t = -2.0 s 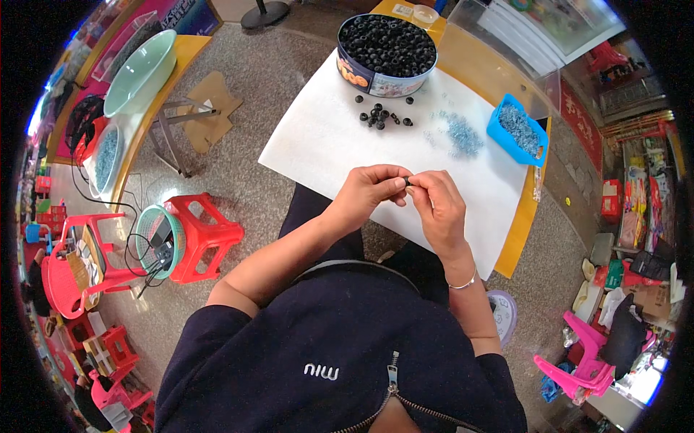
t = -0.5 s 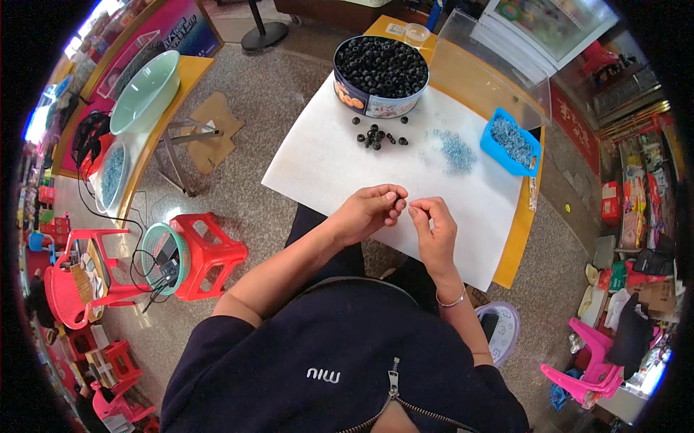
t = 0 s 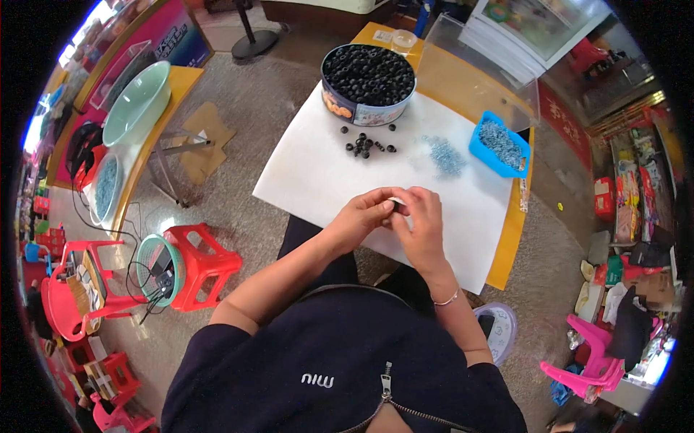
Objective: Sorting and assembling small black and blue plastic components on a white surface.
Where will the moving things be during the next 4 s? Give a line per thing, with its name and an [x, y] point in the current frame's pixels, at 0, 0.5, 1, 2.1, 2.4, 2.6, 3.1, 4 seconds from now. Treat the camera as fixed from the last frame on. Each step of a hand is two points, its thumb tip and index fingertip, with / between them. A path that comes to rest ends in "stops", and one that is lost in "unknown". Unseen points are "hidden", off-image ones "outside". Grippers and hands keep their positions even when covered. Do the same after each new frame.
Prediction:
black plastic cord-lock bead: [396, 206] [497, 71] hidden hidden hidden hidden hidden hidden
black plastic cord-lock bead: [390, 148] [390, 148] [390, 148] [385, 195] [385, 203] [387, 199] [388, 203] [390, 184]
left hand: [391, 200]/[403, 193] [378, 194]/[392, 194] [375, 196]/[391, 193] [380, 192]/[388, 191] [382, 195]/[388, 196] [381, 196]/[388, 196] [382, 199]/[389, 198] [387, 191]/[387, 188]
right hand: [399, 213]/[398, 199] [495, 76]/[497, 69] [395, 154]/[397, 144] [393, 198]/[392, 191] [393, 203]/[394, 198] [393, 202]/[394, 196] [395, 207]/[397, 201] [398, 191]/[401, 190]

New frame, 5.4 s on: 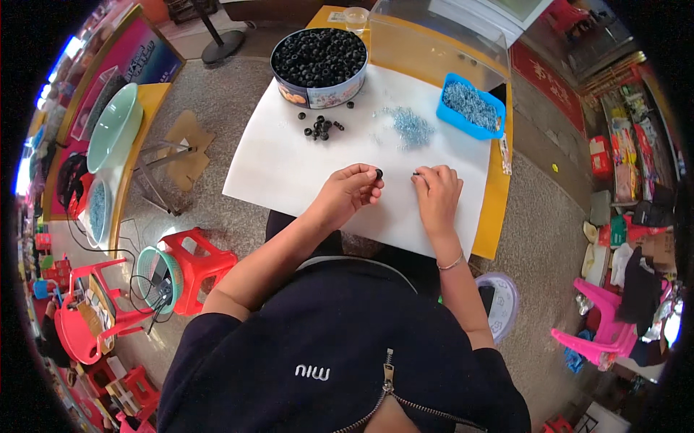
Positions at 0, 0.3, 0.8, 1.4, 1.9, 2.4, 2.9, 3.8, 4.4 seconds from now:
black plastic cord-lock bead: [377, 173] [370, 189] [366, 196] [353, 181] [378, 164] [381, 172] [375, 188] [376, 176] [387, 177]
small black plastic plunger: [415, 174] [417, 173] [417, 173] [417, 173] [417, 173] [417, 173] [417, 173] [416, 173] [396, 176]
left hand: [372, 172]/[376, 174] [364, 187]/[368, 188] [357, 193]/[364, 195] [345, 179]/[357, 178] [372, 162]/[380, 161] [377, 172]/[385, 172] [372, 186]/[380, 188] [371, 171]/[381, 173] [381, 173]/[390, 176]
right hand: [417, 179]/[421, 174] [424, 181]/[428, 170] [411, 190]/[410, 182] [386, 140]/[389, 140] [394, 167]/[393, 161] [386, 177]/[390, 171] [377, 192]/[383, 190] [419, 177]/[419, 172] [400, 179]/[396, 174]

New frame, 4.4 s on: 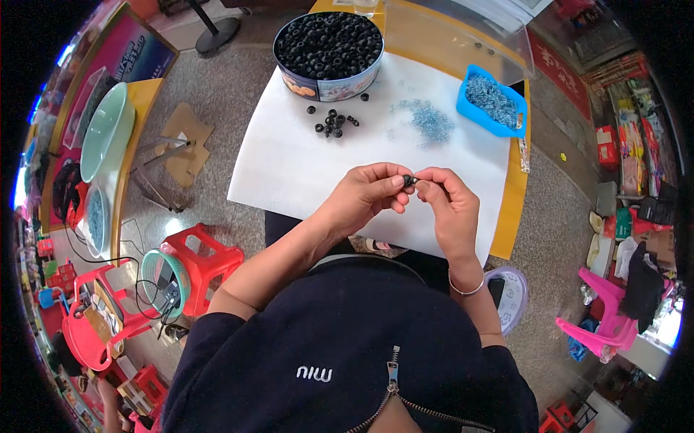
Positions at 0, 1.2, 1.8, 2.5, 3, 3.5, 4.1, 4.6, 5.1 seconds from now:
black plastic cord-lock bead: [408, 181] [399, 188] hidden hidden [479, 53] hidden hidden hidden hidden
black plastic cord-lock bead: [364, 97] [364, 97] [364, 97] [364, 97] [364, 97] [364, 97] [373, 147] [368, 158] [371, 165]
left hand: [401, 177]/[410, 178] [394, 185]/[405, 186] [391, 194]/[399, 205] [393, 180]/[405, 187] [373, 159]/[385, 162] [371, 163]/[382, 162] [363, 149]/[375, 145] [358, 154]/[373, 154] [361, 159]/[376, 160]
right hand: [422, 183]/[417, 178] [405, 195]/[408, 188] [393, 206]/[400, 201] [399, 193]/[400, 178] [477, 59]/[478, 51] [382, 104]/[386, 96] [380, 153]/[377, 139] [418, 160]/[423, 140] [395, 138]/[399, 133]

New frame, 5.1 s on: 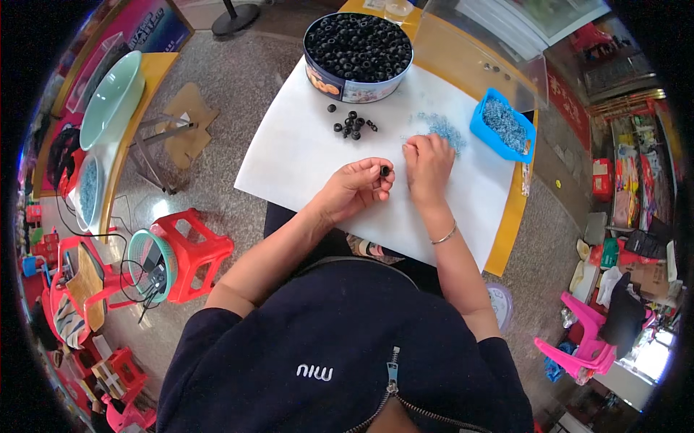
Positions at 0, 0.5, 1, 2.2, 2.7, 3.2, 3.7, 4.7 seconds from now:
black plastic cord-lock bead: [385, 171] [389, 171] [391, 175] [392, 168] [398, 174] [402, 175] [399, 174] [393, 172]
left hand: [376, 164]/[389, 168] [382, 167]/[396, 169] [385, 170]/[398, 171] [385, 166]/[399, 162] [392, 172]/[402, 170] [397, 174]/[406, 173] [401, 180]/[407, 183] [388, 164]/[404, 169]
right hand: [408, 147]/[412, 144] [396, 177]/[399, 169] [397, 179]/[401, 171] [412, 164]/[410, 155] [408, 179]/[406, 169] [408, 181]/[408, 171] [405, 186]/[406, 179] [411, 184]/[411, 180]

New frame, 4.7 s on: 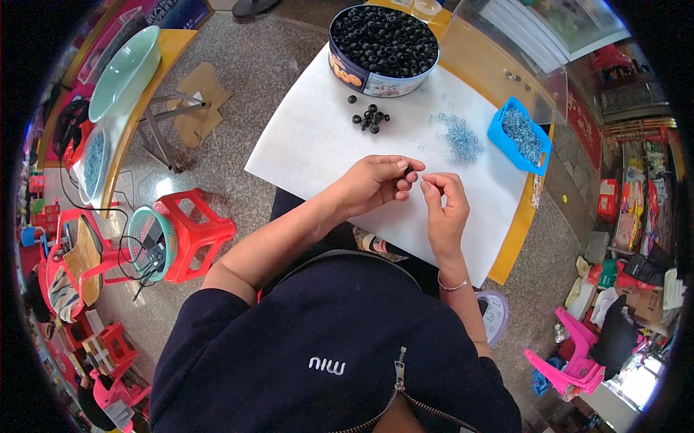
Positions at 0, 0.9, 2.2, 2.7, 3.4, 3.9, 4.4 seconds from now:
black plastic cord-lock bead: hidden hidden hidden hidden [407, 135] [419, 146] [416, 167]
left hand: [404, 161]/[420, 167] [403, 151]/[416, 156] [365, 142]/[364, 125] [397, 150]/[390, 117] [373, 148]/[373, 124] [375, 150]/[375, 131] [408, 164]/[419, 163]
right hand: [425, 183]/[427, 179] [428, 186]/[430, 182] [526, 79]/[527, 73] [446, 171]/[446, 167] [416, 143]/[419, 132] [418, 156]/[422, 146] [427, 183]/[430, 168]

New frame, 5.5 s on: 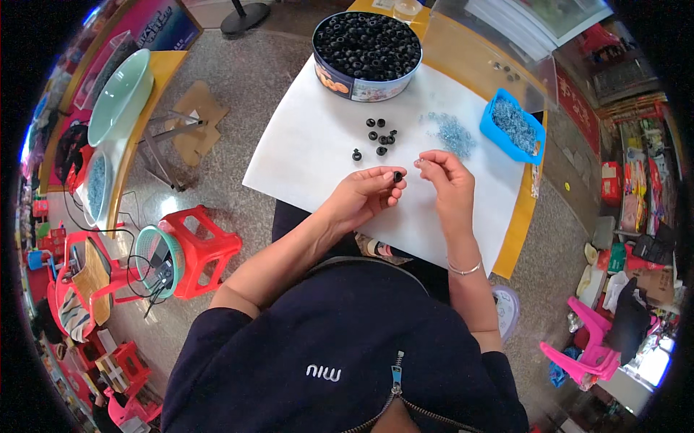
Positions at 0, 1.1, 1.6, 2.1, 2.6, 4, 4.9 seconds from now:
black plastic cord-lock bead: [397, 176] [377, 199] [363, 194] [374, 187] [385, 169] [405, 169] [412, 182]
black plastic cord-lock bead: [357, 156] [357, 156] [361, 154] [421, 171] [410, 170] [408, 155] [408, 155]
left hand: [390, 173]/[403, 173] [371, 196]/[383, 195] [355, 191]/[369, 189] [366, 182]/[379, 182] [376, 165]/[387, 163] [396, 165]/[410, 163] [407, 178]/[416, 176]
right hand: [423, 164]/[420, 156] [395, 159]/[393, 150] [365, 161]/[367, 151] [419, 179]/[418, 164] [411, 176]/[412, 165] [420, 172]/[419, 162] [419, 186]/[419, 177]

